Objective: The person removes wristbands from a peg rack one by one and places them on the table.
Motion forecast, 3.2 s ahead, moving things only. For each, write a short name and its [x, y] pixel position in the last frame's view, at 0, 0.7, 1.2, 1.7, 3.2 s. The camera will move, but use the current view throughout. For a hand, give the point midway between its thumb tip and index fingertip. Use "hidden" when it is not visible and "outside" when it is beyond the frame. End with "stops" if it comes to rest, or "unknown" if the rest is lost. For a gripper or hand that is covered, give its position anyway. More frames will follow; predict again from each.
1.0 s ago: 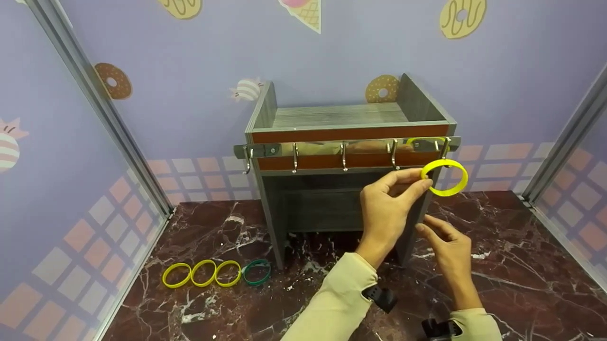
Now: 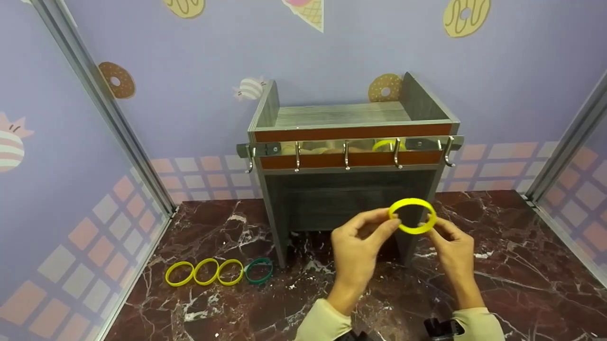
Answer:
yellow wristband: [413, 216] [340, 230] [291, 236] [233, 249] [164, 303]
left hand: [392, 213] [324, 230] [276, 239] [218, 251] [146, 305]

